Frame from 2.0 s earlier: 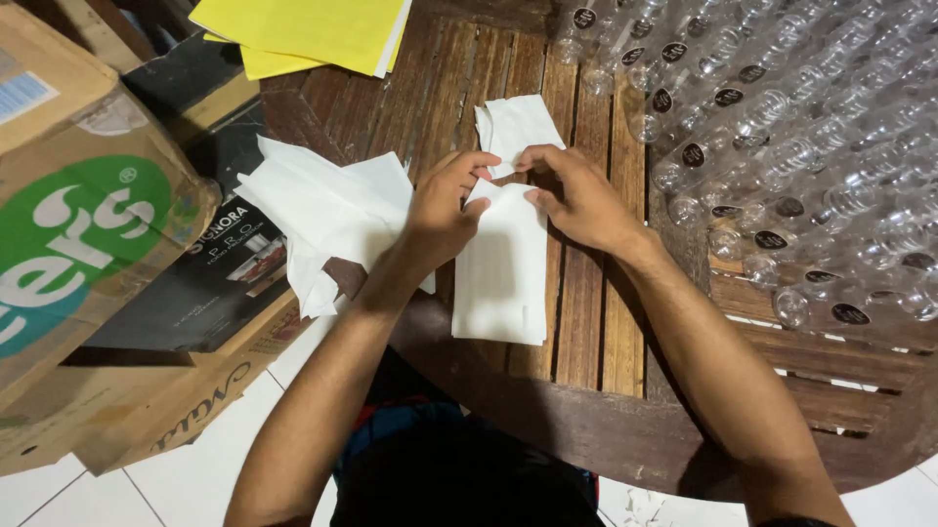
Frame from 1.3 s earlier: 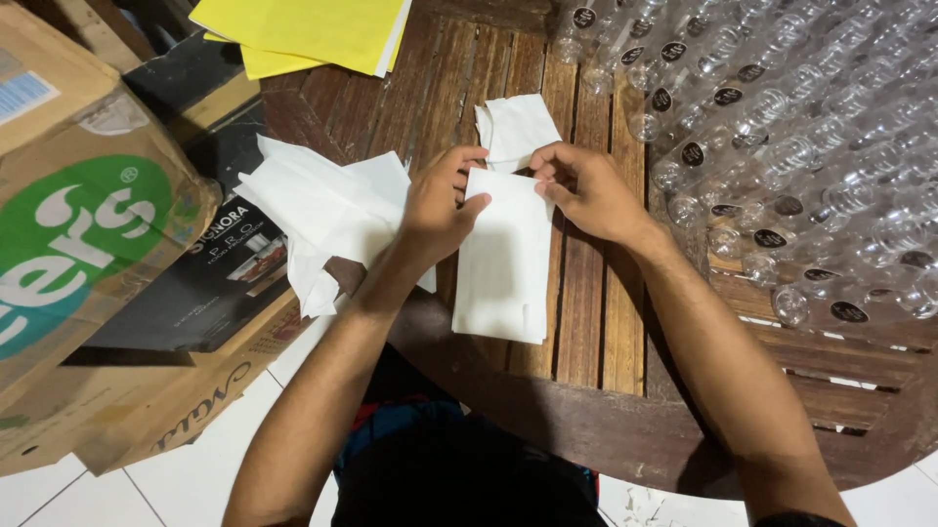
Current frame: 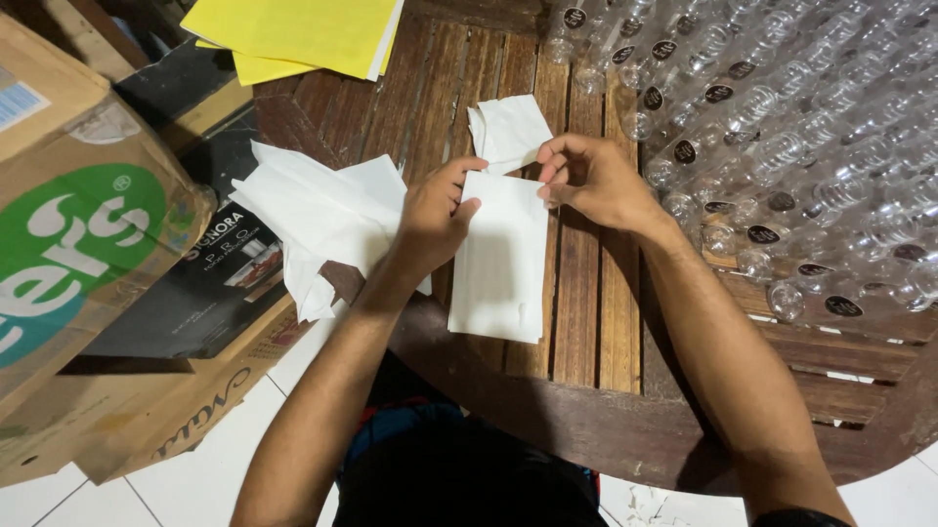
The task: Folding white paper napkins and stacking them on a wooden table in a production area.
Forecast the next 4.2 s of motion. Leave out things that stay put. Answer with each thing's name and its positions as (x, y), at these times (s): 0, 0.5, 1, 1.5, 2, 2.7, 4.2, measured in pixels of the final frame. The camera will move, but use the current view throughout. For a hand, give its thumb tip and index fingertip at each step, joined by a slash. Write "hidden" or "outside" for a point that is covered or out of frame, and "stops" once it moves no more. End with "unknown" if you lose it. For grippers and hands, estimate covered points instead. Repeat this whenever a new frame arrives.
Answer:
white paper napkin: (500, 258) (502, 258) (500, 260) (495, 286) stops
white paper napkin: (311, 208) (311, 208) (311, 208) (311, 208) (311, 208) (342, 212) (406, 86)
left hand: (475, 200)/(485, 165) (477, 201)/(480, 163) (477, 201)/(478, 169) (489, 207)/(495, 183) (461, 217)/(463, 176) (308, 202)/(287, 162) (339, 136)/(338, 113)
right hand: (548, 196)/(536, 163) (557, 197)/(547, 170) (553, 197)/(542, 174) (553, 195)/(545, 179) (533, 205)/(524, 193) (393, 232)/(399, 229) (493, 70)/(470, 36)

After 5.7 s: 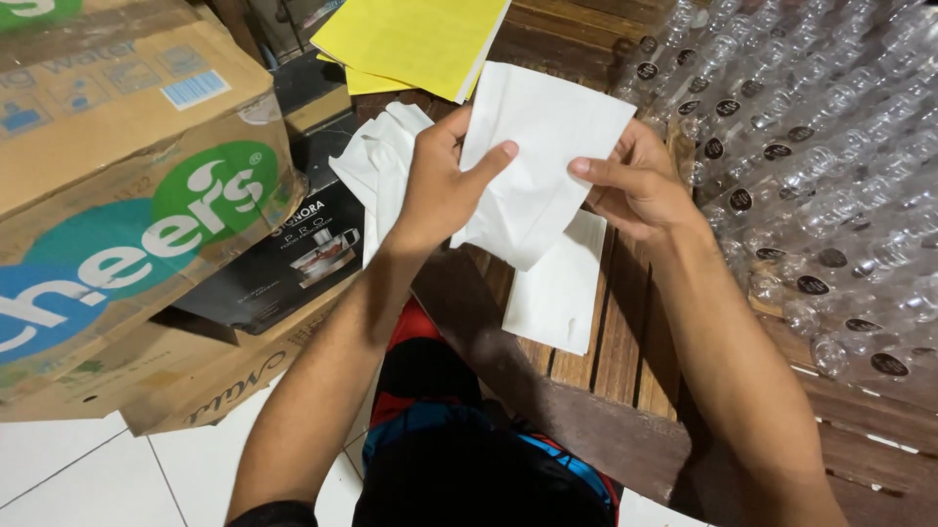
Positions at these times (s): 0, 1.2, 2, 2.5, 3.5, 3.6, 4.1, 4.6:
white paper napkin: (539, 158) (524, 174) (511, 206) (518, 221) (488, 223) (491, 223) (513, 214) (549, 204)
left hand: (519, 139)/(511, 129) (456, 134)/(448, 128) (490, 180)/(508, 158) (511, 198)/(525, 167) (459, 185)/(492, 183) (454, 187)/(481, 189) (489, 202)/(494, 200) (511, 214)/(504, 188)
right hand: (569, 160)/(565, 113) (567, 177)/(565, 144) (518, 188)/(500, 162) (531, 180)/(506, 159) (558, 202)/(552, 191) (560, 201)/(556, 190) (584, 182)/(583, 159) (586, 177)/(596, 127)

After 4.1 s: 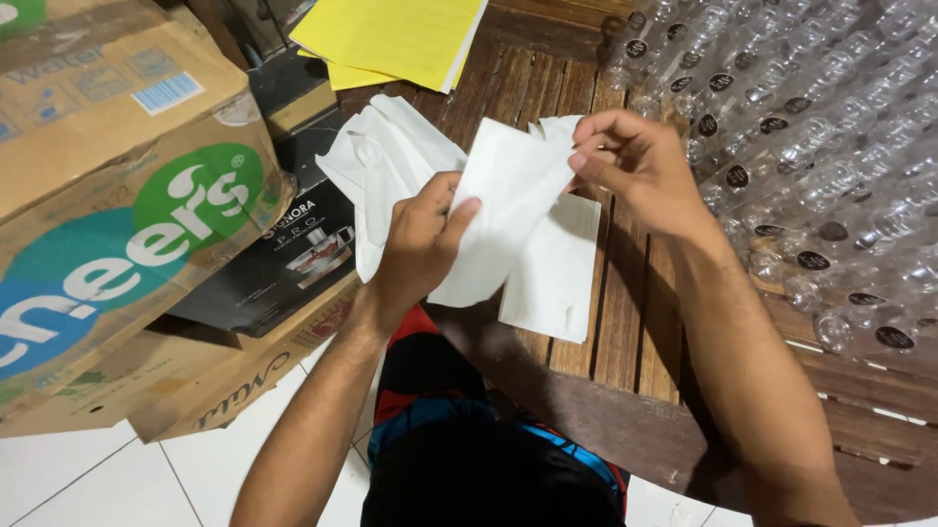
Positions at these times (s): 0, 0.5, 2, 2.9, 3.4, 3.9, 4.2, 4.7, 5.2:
white paper napkin: (501, 208) (536, 196) (748, 153) (725, 174) (652, 237) (633, 222) (609, 209) (630, 212) (579, 269)
left hand: (477, 196)/(482, 193) (500, 207)/(493, 181) (535, 240)/(512, 234) (571, 226)/(563, 216) (601, 220)/(592, 179) (662, 208)/(649, 165) (595, 154)/(589, 164) (535, 226)/(532, 219) (517, 323)/(511, 326)
right hand: (575, 170)/(573, 146) (576, 165)/(583, 113) (824, 101)/(845, 44) (779, 138)/(805, 96) (679, 190)/(691, 123) (641, 208)/(649, 140) (635, 251)/(613, 202) (713, 175)/(709, 158) (593, 199)/(582, 207)

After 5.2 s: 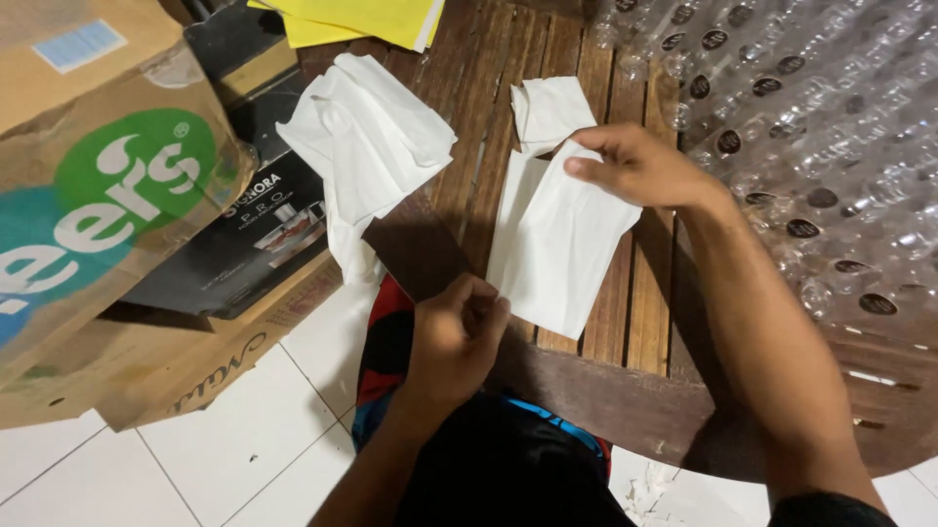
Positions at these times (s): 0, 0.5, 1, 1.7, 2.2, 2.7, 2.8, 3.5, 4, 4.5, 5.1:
white paper napkin: (566, 242) (543, 237) (542, 233) (539, 227) (537, 225) (536, 224) (535, 223) (533, 224) (538, 222) (536, 229) (531, 239)
left hand: (502, 301)/(496, 304) (495, 305)/(491, 312) (492, 305)/(487, 307) (490, 293)/(487, 299) (493, 296)/(483, 313) (493, 298)/(482, 314) (495, 299)/(483, 317) (494, 299)/(479, 318) (545, 282)/(549, 255) (563, 309)/(530, 226) (371, 189)/(345, 179)
right hand: (580, 166)/(569, 174) (534, 164)/(547, 179) (529, 157)/(533, 166) (529, 151)/(532, 161) (527, 157)/(534, 161) (524, 159)/(535, 161) (523, 159)/(533, 159) (520, 161)/(533, 154) (530, 151)/(541, 139) (512, 168)/(522, 167) (504, 151)/(513, 158)

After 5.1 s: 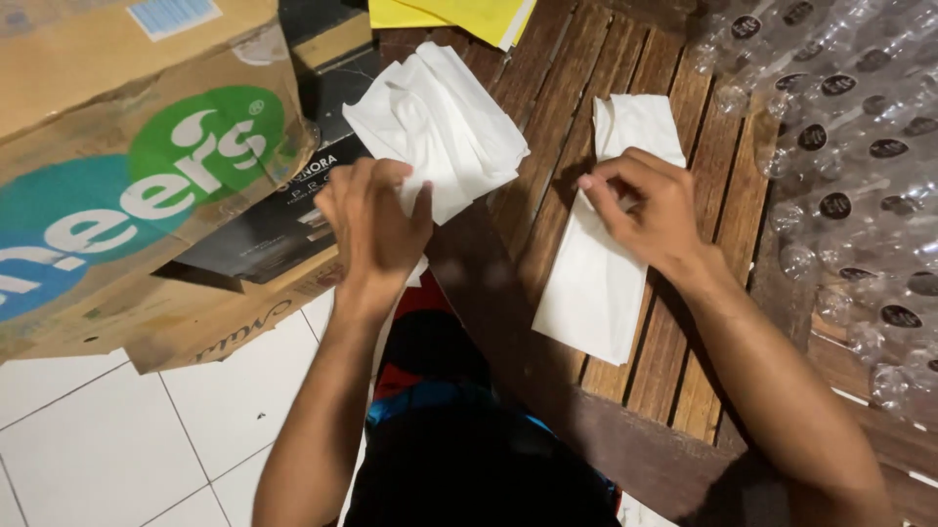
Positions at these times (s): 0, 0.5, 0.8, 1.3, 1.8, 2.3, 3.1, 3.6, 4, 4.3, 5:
white paper napkin: (443, 129) (521, 150) (524, 142) (587, 113) (644, 113) (629, 136) (665, 153) (674, 196) (665, 182) (629, 188) (613, 191)
white paper napkin: hidden (442, 124) (453, 106) (467, 140) (564, 183) stops
left hand: (431, 195)/(407, 180) (501, 128)/(486, 150) (442, 14)/(406, 82) (425, 72)/(421, 105) (520, 134)/(500, 37) (504, 104)/(522, 51) (550, 239)/outside (615, 183)/(616, 74) (587, 254)/(558, 285) (471, 136)/(485, 155) (507, 159)/(501, 133)
right hand: (580, 180)/(588, 188) (552, 183)/(534, 137) (574, 159)/(554, 134) (646, 104)/(648, 87) (714, 112)/(724, 77) (752, 182)/(753, 159) (774, 111)/(822, 77) (763, 149)/(791, 120) (760, 96)/(784, 86) (759, 144)/(795, 124) (755, 134)/(760, 125)

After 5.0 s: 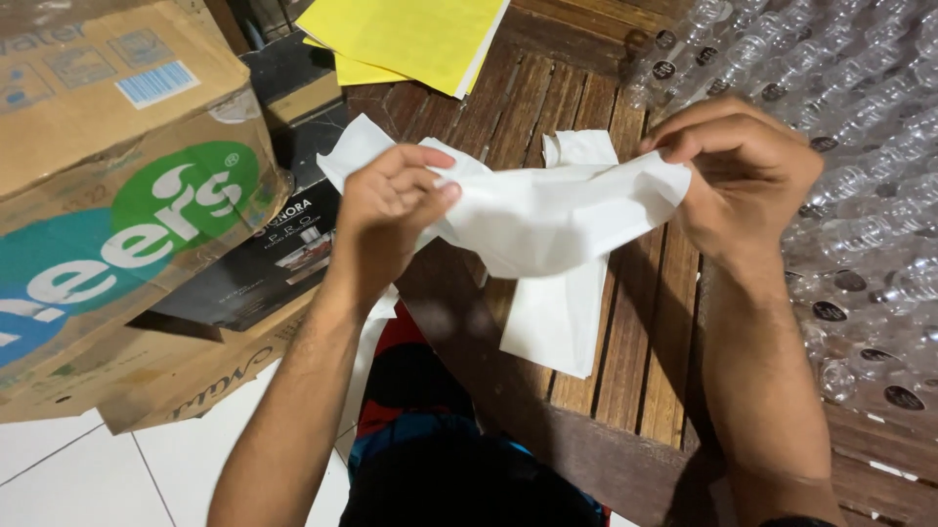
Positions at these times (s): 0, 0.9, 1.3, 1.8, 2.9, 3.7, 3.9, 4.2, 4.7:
white paper napkin: (557, 215) (537, 194) (587, 207) (611, 245) (619, 256) (639, 268) (656, 261) (659, 265) (631, 291)
white paper napkin: (447, 158) (447, 158) (447, 158) (447, 158) (447, 158) (447, 158) (468, 184) (491, 174) (479, 168)
left hand: (459, 192)/(453, 171) (437, 153)/(446, 154) (476, 142)/(494, 139) (621, 202)/(634, 197) (620, 248)/(590, 203) (558, 294)/(557, 268) (475, 252)/(537, 194) (502, 181)/(511, 164) (578, 313)/(567, 313)
right hand: (661, 159)/(666, 152) (673, 169)/(640, 169) (706, 221)/(719, 203) (678, 218)/(662, 134) (654, 194)/(652, 186) (653, 211)/(636, 219) (664, 208)/(650, 218) (671, 219)/(648, 226) (635, 233)/(619, 245)

